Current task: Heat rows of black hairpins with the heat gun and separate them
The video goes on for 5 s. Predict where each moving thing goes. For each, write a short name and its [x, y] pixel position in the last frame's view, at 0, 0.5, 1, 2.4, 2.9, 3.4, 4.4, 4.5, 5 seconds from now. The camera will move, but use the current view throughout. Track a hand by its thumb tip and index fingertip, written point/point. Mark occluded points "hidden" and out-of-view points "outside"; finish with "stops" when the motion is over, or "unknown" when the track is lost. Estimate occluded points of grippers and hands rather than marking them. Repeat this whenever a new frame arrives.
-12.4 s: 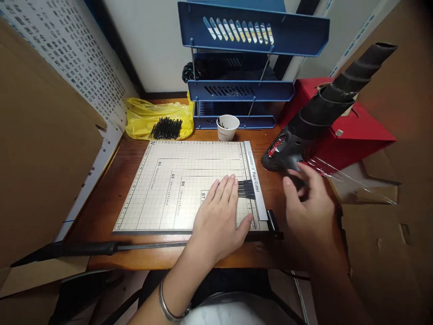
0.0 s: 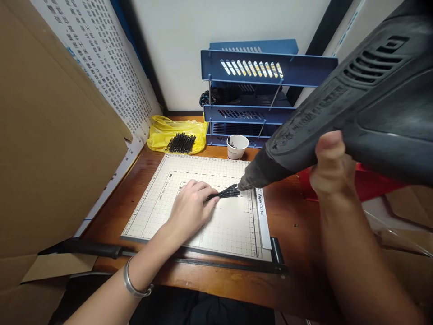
black and grey heat gun: hidden hidden [344, 109] [353, 108] [320, 133] [299, 149] [314, 146] [316, 146] [318, 150]
bunch of black hairpins: [222, 193] [219, 187] [218, 188] [219, 182] [220, 183] [220, 183] [230, 209] stops
left hand: [218, 196]/[219, 195] [215, 186]/[213, 187] [223, 200]/[216, 183] [216, 186]/[213, 191] unknown

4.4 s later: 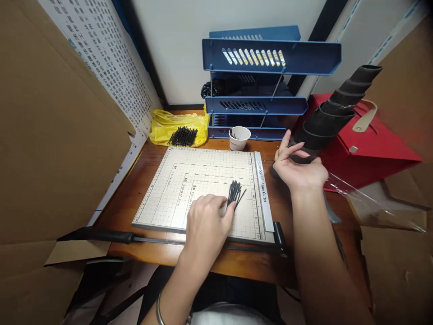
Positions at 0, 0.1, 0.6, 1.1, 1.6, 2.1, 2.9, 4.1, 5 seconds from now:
left hand: [230, 203]/[227, 206] [226, 203]/[226, 206] [232, 204]/[225, 209] [230, 202]/[224, 207] [222, 199]/[223, 204] [228, 202]/[221, 204] [223, 196]/[220, 202] [223, 196]/[220, 202] [226, 199]/[221, 202]
right hand: [317, 155]/[289, 138] [318, 155]/[289, 137] [317, 155]/[292, 137] [244, 181]/[245, 172] [247, 186]/[247, 187] [248, 189]/[248, 188] [233, 185]/[237, 181] [238, 180]/[231, 185] [239, 181]/[235, 184]

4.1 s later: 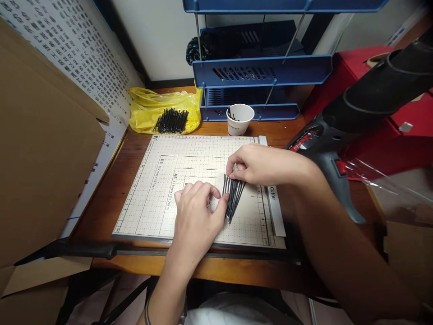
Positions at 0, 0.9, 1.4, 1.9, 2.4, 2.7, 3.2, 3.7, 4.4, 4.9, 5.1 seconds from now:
left hand: [222, 195]/[219, 202] [226, 198]/[220, 202] [225, 196]/[220, 202] [233, 199]/[220, 202] [229, 199]/[220, 203] [226, 194]/[226, 195] [238, 200]/[243, 198] [236, 199]/[248, 205] [232, 196]/[239, 206] [225, 195]/[227, 201] [227, 194]/[227, 199]
right hand: [241, 175]/[231, 180] [241, 175]/[237, 178] [239, 178]/[241, 181] [247, 178]/[248, 180] [243, 179]/[243, 181] [241, 181]/[243, 181] [233, 181]/[237, 186] [232, 185]/[236, 193] [237, 185]/[240, 193] [251, 176]/[246, 178] [251, 179]/[246, 181]

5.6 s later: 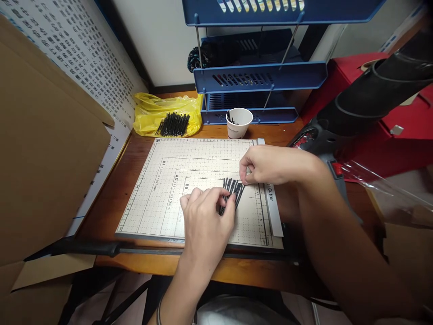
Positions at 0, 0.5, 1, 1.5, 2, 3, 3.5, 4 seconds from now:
bunch of black hairpins: [232, 193] [233, 194] [231, 195] [230, 196] [232, 197] [238, 170] [234, 116] hidden
left hand: [229, 196]/[231, 200] [228, 195]/[232, 199] [227, 198]/[223, 192] [225, 208]/[223, 205] [220, 207]/[224, 220] [231, 172]/[235, 173] [229, 109]/[232, 114] [238, 115]/[229, 116]
right hand: [250, 181]/[248, 184] [254, 180]/[251, 184] [254, 181]/[253, 185] [254, 178]/[254, 180] [239, 195]/[227, 186] [233, 177]/[233, 183] [278, 99]/[271, 94] [280, 95]/[272, 108]

